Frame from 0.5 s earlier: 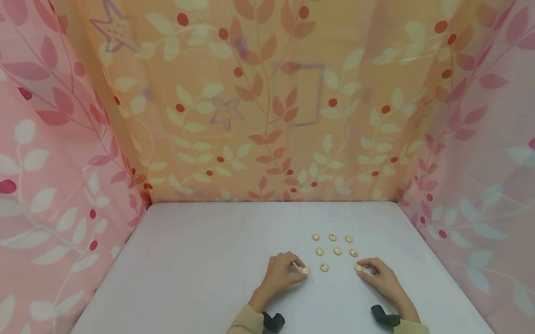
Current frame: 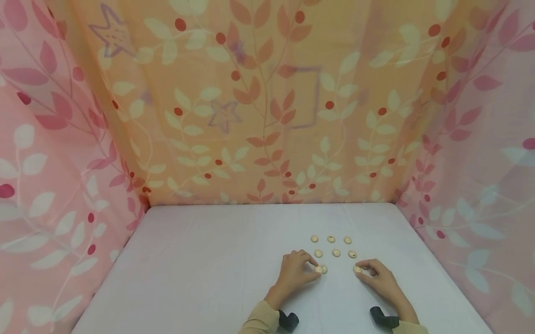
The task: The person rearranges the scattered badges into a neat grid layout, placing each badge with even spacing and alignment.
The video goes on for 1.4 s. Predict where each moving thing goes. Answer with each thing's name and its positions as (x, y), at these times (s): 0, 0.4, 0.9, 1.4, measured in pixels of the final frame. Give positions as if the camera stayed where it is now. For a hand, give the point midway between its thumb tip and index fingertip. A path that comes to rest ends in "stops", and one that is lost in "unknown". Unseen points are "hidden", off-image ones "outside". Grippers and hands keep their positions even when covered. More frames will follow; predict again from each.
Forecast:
round cream badge: (318, 270) (329, 267) (337, 269) (341, 269)
left hand: (318, 272) (328, 268) (338, 269) (342, 270)

